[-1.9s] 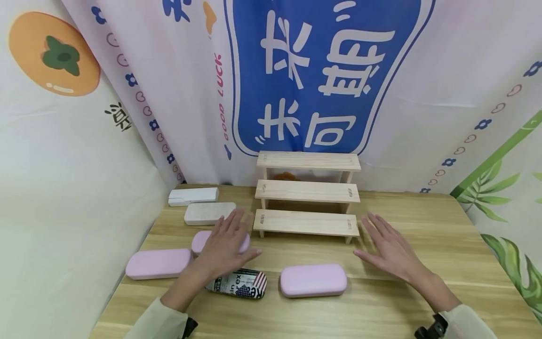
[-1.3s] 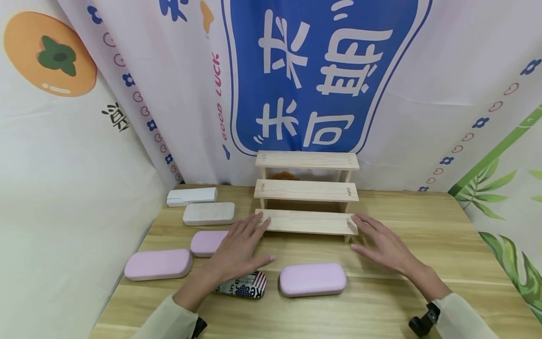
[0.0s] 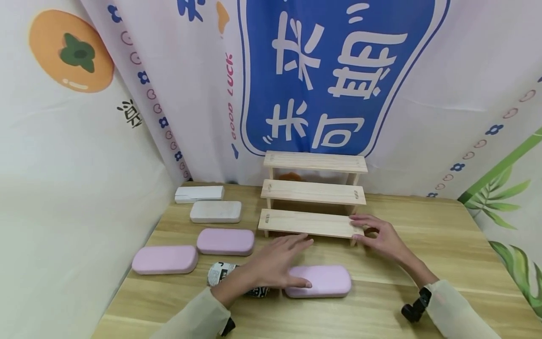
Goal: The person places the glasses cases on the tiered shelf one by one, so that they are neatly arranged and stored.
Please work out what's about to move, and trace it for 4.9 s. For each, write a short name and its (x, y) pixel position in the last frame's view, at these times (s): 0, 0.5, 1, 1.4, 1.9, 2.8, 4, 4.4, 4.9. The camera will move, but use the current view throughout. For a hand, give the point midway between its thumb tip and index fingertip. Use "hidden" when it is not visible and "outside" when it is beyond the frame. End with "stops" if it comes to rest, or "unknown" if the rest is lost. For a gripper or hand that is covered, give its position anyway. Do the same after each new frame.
pink glasses case: (318, 281) (318, 281) (318, 280) (317, 280) (317, 281) (317, 265) (323, 221) (326, 206) (330, 191)
left hand: (305, 260) (310, 270) (313, 281) (311, 281) (309, 281) (306, 264) (311, 221) (314, 207) (318, 191)

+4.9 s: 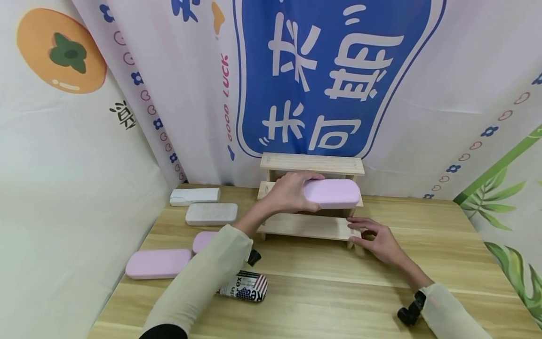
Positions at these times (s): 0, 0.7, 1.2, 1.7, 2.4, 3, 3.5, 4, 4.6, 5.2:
pink glasses case: (327, 193) (337, 173) (335, 169) (341, 166) (342, 163) stops
left hand: (315, 194) (325, 174) (326, 170) (331, 166) (333, 164) (335, 161) (336, 160) (334, 159) (329, 158) (322, 160)

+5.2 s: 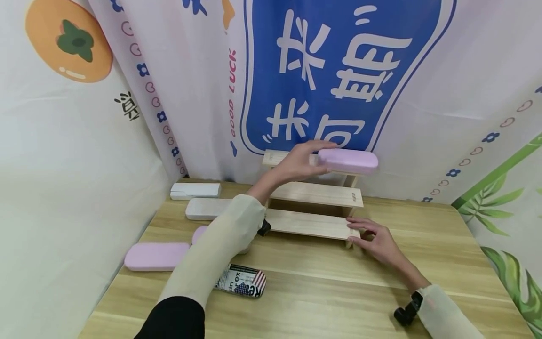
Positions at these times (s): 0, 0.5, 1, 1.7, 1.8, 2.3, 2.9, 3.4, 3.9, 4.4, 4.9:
newspaper-print glasses case: (235, 280) (235, 280) (235, 280) (235, 280) (235, 280) (235, 280) (235, 280) (235, 280) (250, 271) stops
left hand: (326, 158) (315, 169) (297, 189) (272, 223) (269, 227) (257, 246) (246, 269) (238, 276) stops

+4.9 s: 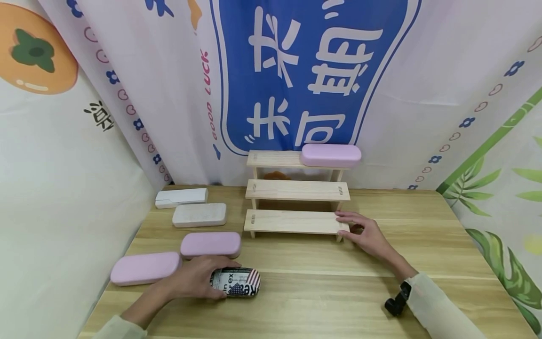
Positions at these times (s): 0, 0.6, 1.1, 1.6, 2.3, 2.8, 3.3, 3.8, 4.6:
newspaper-print glasses case: (228, 282) (236, 267) (241, 250) (245, 234) (248, 209) (251, 191) (256, 179) (261, 168) (268, 157)
left hand: (227, 280) (234, 266) (239, 250) (242, 235) (244, 209) (246, 191) (249, 179) (256, 168) (262, 158)

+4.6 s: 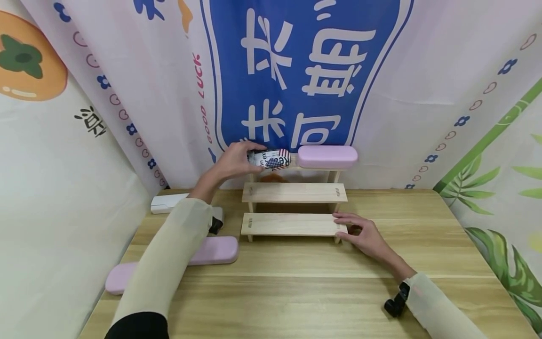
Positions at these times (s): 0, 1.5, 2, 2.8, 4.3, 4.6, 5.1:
left hand: (258, 160) (263, 157) (264, 156) (258, 157) (224, 203) (221, 210) (221, 223)

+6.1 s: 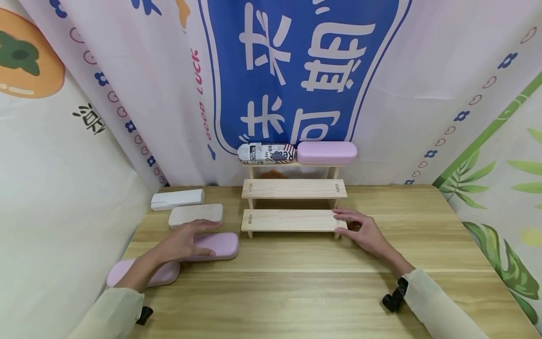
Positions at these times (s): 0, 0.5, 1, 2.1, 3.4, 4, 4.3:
pink glasses case: (207, 247) (208, 246) (208, 247) (207, 246) (216, 235) (227, 230) (233, 226)
left hand: (212, 239) (211, 244) (209, 245) (208, 245) (214, 234) (225, 228) (231, 225)

